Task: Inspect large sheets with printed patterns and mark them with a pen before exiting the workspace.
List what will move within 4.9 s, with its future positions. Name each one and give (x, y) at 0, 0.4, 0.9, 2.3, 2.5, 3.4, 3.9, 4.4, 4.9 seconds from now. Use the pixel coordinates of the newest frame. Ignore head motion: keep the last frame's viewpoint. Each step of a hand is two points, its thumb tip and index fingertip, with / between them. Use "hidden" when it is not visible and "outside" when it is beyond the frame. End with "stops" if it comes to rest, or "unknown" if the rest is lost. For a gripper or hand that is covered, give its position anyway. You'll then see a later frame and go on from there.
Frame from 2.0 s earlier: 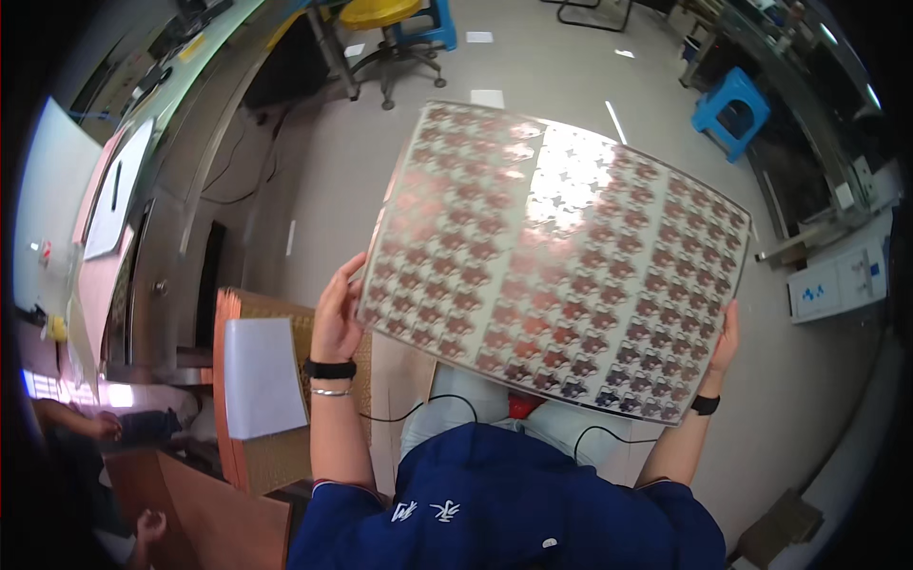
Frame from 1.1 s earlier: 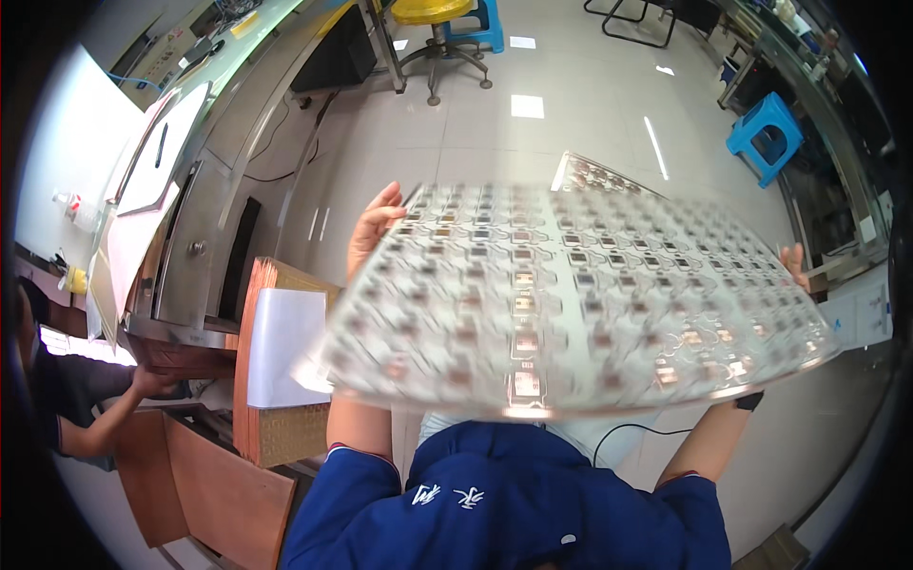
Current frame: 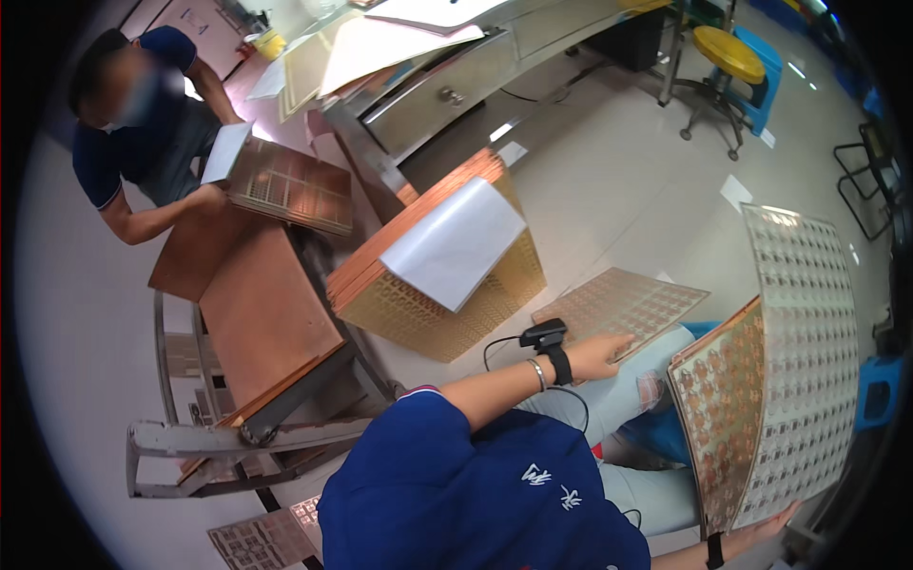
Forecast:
copper-patterned circuit sheet: (803, 363) (806, 385) (807, 367) hidden hidden hidden hidden (793, 313) (802, 356)
thin stack of copper-patterned sheets: (621, 311) (670, 328) (670, 304) (601, 362) (604, 365) (571, 386) (577, 379) (572, 408) (572, 427)
left hand: (617, 364)/(632, 334) (612, 352)/(637, 326) (609, 367)/(628, 326) (514, 421)/(511, 423) (510, 431)/(506, 434) (588, 392)/(616, 372) (580, 358)/(600, 327) (590, 378)/(610, 350) (582, 399)/(610, 376)

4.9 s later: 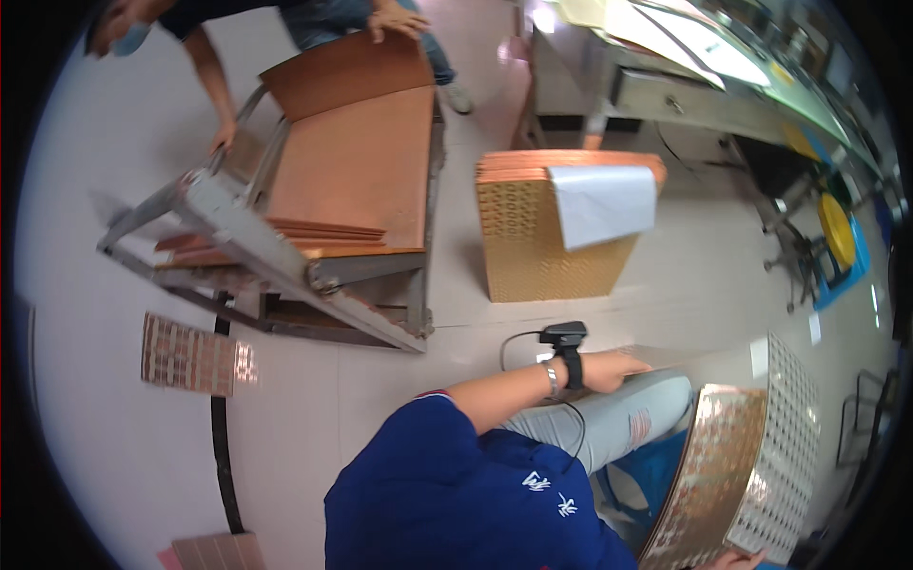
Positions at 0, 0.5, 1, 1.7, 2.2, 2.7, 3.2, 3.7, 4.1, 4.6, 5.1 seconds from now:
copper-patterned circuit sheet: (785, 449) (775, 451) (743, 448) (777, 431) (748, 453) (758, 419) (725, 245) (690, 361) hidden hidden hidden
thin stack of copper-patterned sheets: (663, 359) (712, 391) (712, 391) (712, 391) (712, 391) (712, 391) (712, 391) (682, 369) (658, 371) (673, 352) (660, 359)
left hand: (623, 379)/(652, 374) (598, 396)/(623, 375) (645, 291)/(659, 308) (674, 283)/(685, 275) (679, 309)/(691, 293) (640, 283)/(647, 269) (659, 239)/(671, 204) (661, 362)/(670, 353) (677, 352)/(682, 341) (651, 378)/(669, 347) (632, 377)/(651, 363)
right hand: (762, 555)/(770, 542) outside/(758, 550) outside/(750, 550) outside/(768, 558) (779, 558)/(787, 518) (791, 541)/(802, 515) outside/(761, 560) outside outside outside outside

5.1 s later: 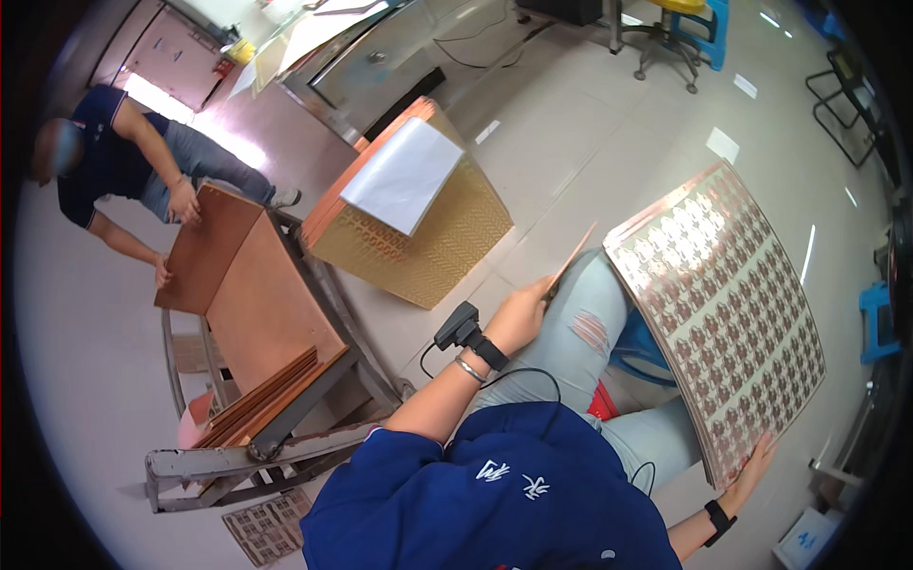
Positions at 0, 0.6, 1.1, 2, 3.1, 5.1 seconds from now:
copper-patterned circuit sheet: (725, 316) (725, 316) (725, 316) (725, 316) (725, 325) (711, 338)
thin stack of copper-patterned sheets: (568, 264) (537, 287) (520, 285) (502, 347) (567, 280) (567, 280)
left hand: (545, 303)/(556, 277) (451, 211)/(439, 204) (524, 298)/(525, 275) (508, 366)/(506, 342) (599, 242)/(600, 209) (586, 273)/(592, 274)
right hand: (772, 432)/(774, 426) (639, 483)/(632, 479) (638, 478)/(629, 475) (676, 479)/(665, 475) (762, 434)/(766, 424) (783, 447)/(789, 428)

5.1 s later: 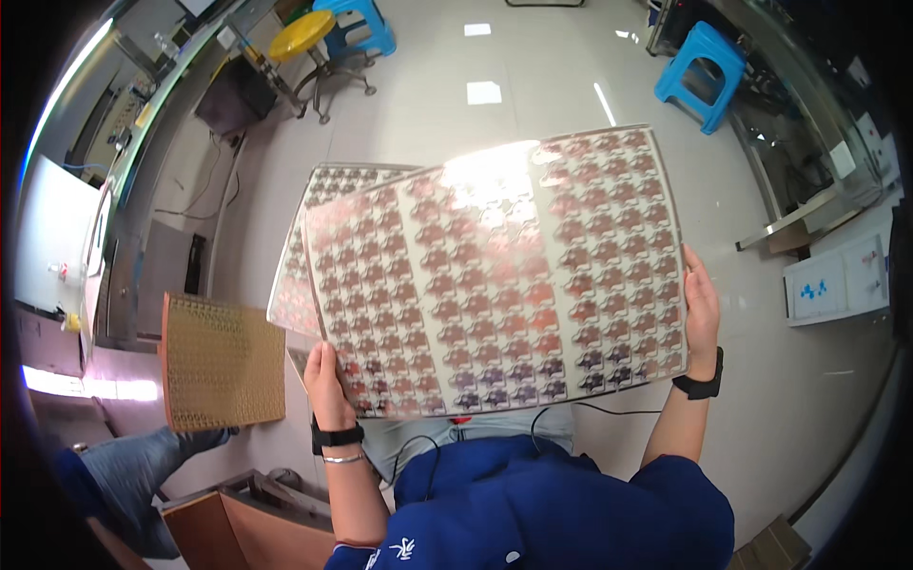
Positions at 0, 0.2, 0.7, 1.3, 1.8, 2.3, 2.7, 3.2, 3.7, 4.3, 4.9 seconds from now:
copper-patterned circuit sheet: (496, 274) (494, 271) (482, 243) (507, 296) (519, 283) (517, 272) (517, 266) (500, 273) (535, 315) (520, 282) (528, 279)
left hand: (326, 346)/(334, 339) (327, 351)/(335, 347) (295, 369)/(295, 355) (323, 363)/(334, 337) (351, 366)/(350, 339) (349, 367)/(343, 343) (350, 367)/(344, 345) (329, 372)/(339, 353) (345, 359)/(332, 340) (341, 380)/(335, 346) (351, 375)/(344, 356)
right hand: (693, 272)/(680, 246) (694, 270)/(679, 243) (713, 259)/(710, 235) (651, 206)/(619, 186) (699, 217)/(674, 184) (700, 202)/(673, 175) (705, 203)/(676, 178) (696, 214)/(671, 195) (709, 188)/(662, 174) (680, 184)/(628, 186) (688, 189)/(662, 174)

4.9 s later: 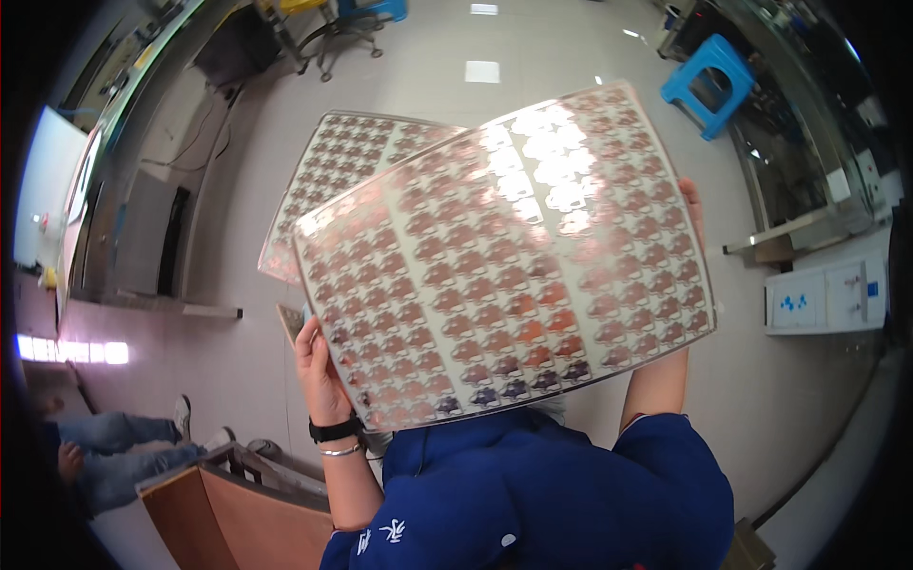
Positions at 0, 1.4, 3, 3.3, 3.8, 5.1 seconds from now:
copper-patterned circuit sheet: (506, 264) (479, 167) hidden hidden hidden hidden
thin stack of copper-patterned sheets: (290, 323) (293, 357) (285, 366) (306, 358) (255, 335) (168, 337)
left hand: (318, 340)/(314, 321) (312, 407)/(295, 389) (299, 418)/(301, 400) (320, 418)/(329, 400) (273, 397)/(272, 388) (168, 376)/(174, 389)
right hand: (680, 198)/(655, 179) (686, 198)/(659, 182) (285, 355)/(285, 345) (306, 350)/(297, 334) (249, 347)/(249, 324) (259, 366)/(252, 343)

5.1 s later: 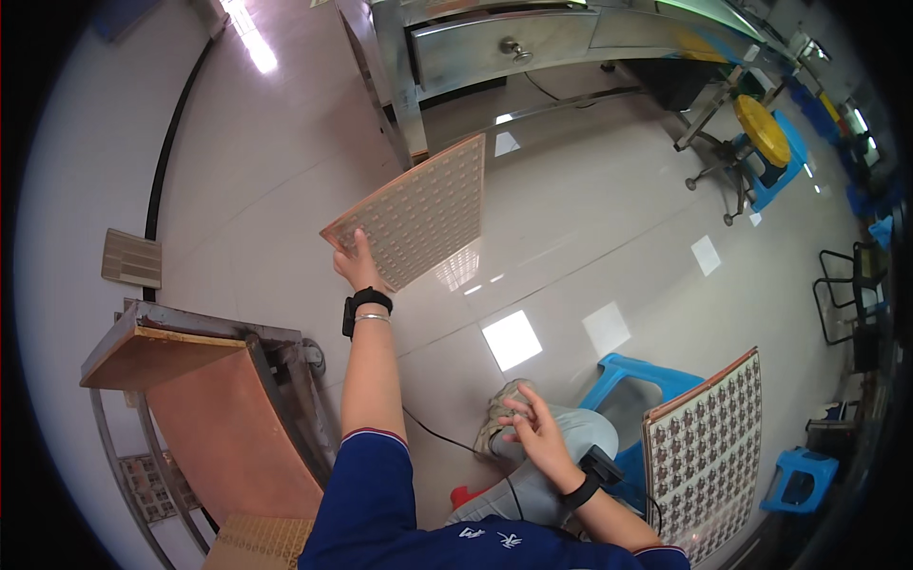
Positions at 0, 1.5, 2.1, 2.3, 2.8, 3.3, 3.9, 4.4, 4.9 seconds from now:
thin stack of copper-patterned sheets: (417, 217) (432, 217) (436, 233) stops
thick stack of copper-patterned sheets: (706, 459) (706, 459) (706, 459) (706, 459) (655, 477) (669, 474) (687, 470) (683, 465) (686, 455)
left hand: (361, 233)/(342, 239) (353, 239)/(334, 248) (475, 466)/(476, 466) (466, 477)/(466, 477) (424, 452)/(423, 452) (467, 346)/(467, 347) (584, 432)/(590, 434) (630, 423)/(632, 417) (635, 423)/(637, 413)
right hand: (517, 419)/(523, 386) (511, 435)/(511, 401) (691, 506)/(700, 481) (721, 539)/(733, 525) (703, 564)/(684, 562) (708, 558)/(694, 550) (685, 565)/(670, 561) (685, 567)/(665, 565) (698, 554)/(677, 556)

